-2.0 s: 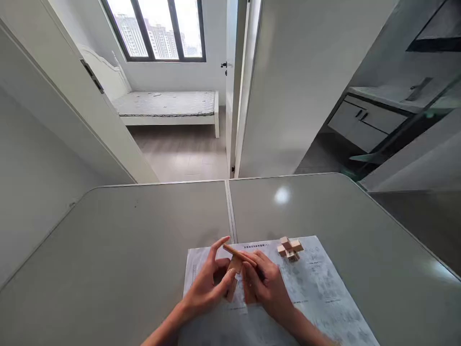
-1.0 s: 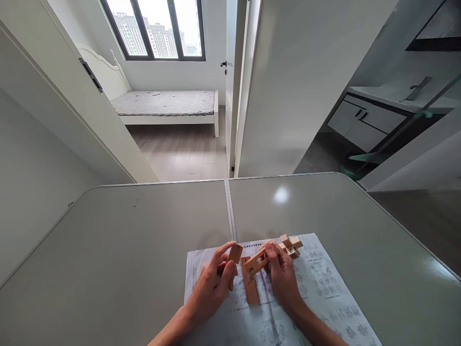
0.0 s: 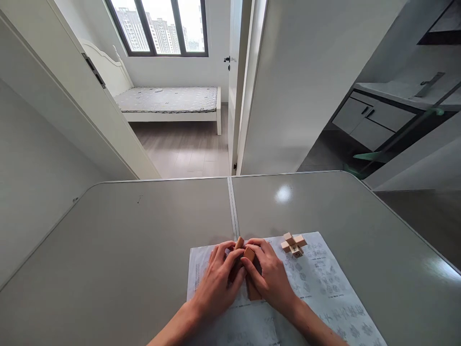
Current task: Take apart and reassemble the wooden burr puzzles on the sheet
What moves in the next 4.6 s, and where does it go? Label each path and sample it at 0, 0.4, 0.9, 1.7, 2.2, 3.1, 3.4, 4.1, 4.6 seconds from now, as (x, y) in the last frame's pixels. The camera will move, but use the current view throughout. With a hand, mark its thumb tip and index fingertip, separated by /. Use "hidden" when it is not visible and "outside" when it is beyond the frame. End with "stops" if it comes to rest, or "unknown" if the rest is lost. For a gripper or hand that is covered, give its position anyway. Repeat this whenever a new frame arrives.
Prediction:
brown notched wooden puzzle piece: (237, 249) (235, 246) (234, 240) (235, 240) (224, 236) (203, 240) stops
brown slotted wooden puzzle piece: (248, 258) (241, 268) hidden hidden hidden (206, 253) (206, 258) stops
brown slotted wooden puzzle piece: (253, 286) (253, 286) (253, 286) (254, 273) (243, 268) (222, 254) (216, 249) stops
left hand: (240, 267)/(247, 255) (239, 272)/(246, 250) (244, 279)/(259, 257) (246, 285)/(261, 259) (244, 271)/(244, 258) (224, 264)/(239, 250) (236, 280)/(257, 277) (238, 278)/(255, 273) (238, 277)/(255, 274)
right hand: (245, 257)/(241, 251) (248, 256)/(240, 248) (254, 251)/(248, 248) (255, 249)/(249, 247) (254, 251)/(249, 248) stops

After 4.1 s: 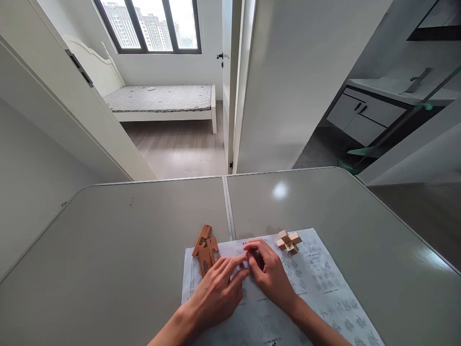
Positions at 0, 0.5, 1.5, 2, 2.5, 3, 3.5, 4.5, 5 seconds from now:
left hand: (234, 280)/(251, 273) (234, 278)/(251, 275) (228, 267)/(239, 266) stops
right hand: (252, 254)/(244, 253) (251, 253)/(244, 253) (250, 254)/(243, 256) (250, 254)/(246, 253) (253, 251)/(256, 235) (258, 248)/(264, 231) (260, 245)/(268, 224) stops

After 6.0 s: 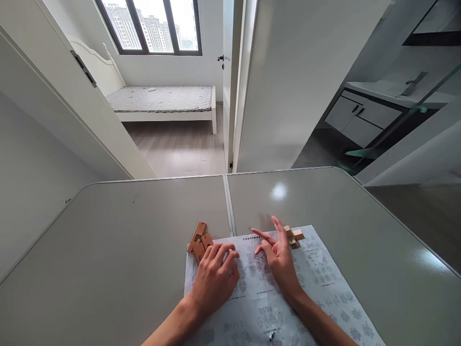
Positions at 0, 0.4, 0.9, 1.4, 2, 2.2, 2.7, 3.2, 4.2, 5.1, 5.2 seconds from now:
light wooden burr puzzle: (294, 237) (294, 237) (294, 237) (289, 239) (275, 249) (258, 261) (238, 275) (237, 276) (240, 293) (239, 285) (239, 286)
left hand: (230, 260)/(238, 260) (230, 260)/(239, 260) (230, 262)/(239, 261) (230, 262)/(239, 262) (237, 268)/(244, 267) (245, 291)/(246, 278) (242, 301)/(247, 258) (258, 307)/(250, 261) outside/(255, 284) (261, 320)/(243, 270) (261, 321)/(243, 269)
right hand: (262, 238)/(274, 218) (264, 237)/(275, 216) (261, 238)/(274, 219) (290, 235)/(290, 227) (285, 244)/(288, 254) (270, 255)/(272, 266) (253, 263)/(249, 271) (257, 267)/(258, 273) (245, 309)/(256, 323) (245, 288)/(245, 290) (245, 287)/(246, 290)

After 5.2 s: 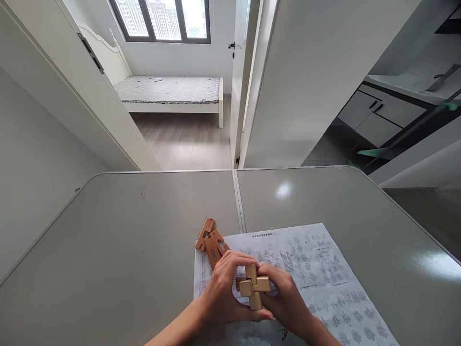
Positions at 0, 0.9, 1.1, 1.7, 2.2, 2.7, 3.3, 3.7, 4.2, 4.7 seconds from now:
light wooden burr puzzle: (254, 286) (255, 282) (256, 282) (257, 280) (254, 275) stops
left hand: (274, 321)/(255, 268) (272, 313)/(255, 264) (272, 313)/(256, 265) (268, 308)/(257, 267) (268, 300)/(254, 267) stops
right hand: (255, 285)/(257, 288) (250, 286)/(253, 287) (250, 284)/(252, 286) (248, 288)/(253, 276) (251, 286)/(251, 281) (254, 287)/(251, 285) (247, 288)/(251, 267) (247, 286)/(251, 270) (247, 285)/(250, 278) (248, 285)/(250, 276)

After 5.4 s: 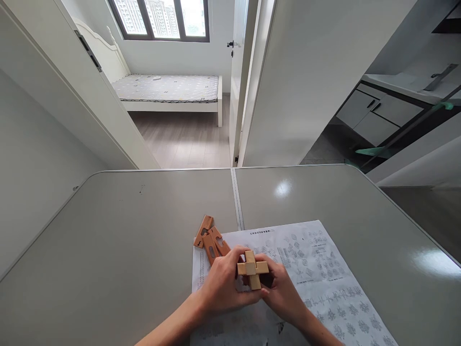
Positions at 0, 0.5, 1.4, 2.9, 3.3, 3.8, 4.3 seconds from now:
left hand: (261, 293)/(253, 262) (262, 292)/(254, 262) (262, 292)/(254, 261) (264, 296)/(254, 262) (263, 298)/(254, 255) (263, 296)/(257, 254) (260, 288)/(257, 252)
right hand: (246, 282)/(248, 273) (247, 286)/(248, 273) (245, 285)/(247, 272) (245, 283)/(248, 273) (266, 276)/(247, 267) (261, 268)/(248, 271) (262, 266)/(247, 259)

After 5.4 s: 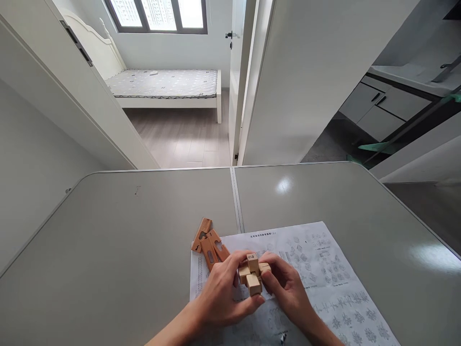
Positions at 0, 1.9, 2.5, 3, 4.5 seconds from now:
left hand: (258, 298)/(255, 260) (252, 281)/(253, 259) (251, 286)/(250, 253) (253, 287)/(245, 251) (246, 271)/(241, 272)
right hand: (262, 270)/(257, 275) (254, 276)/(258, 284) (256, 274)/(254, 279) (257, 273)/(253, 278) (255, 278)/(246, 270)

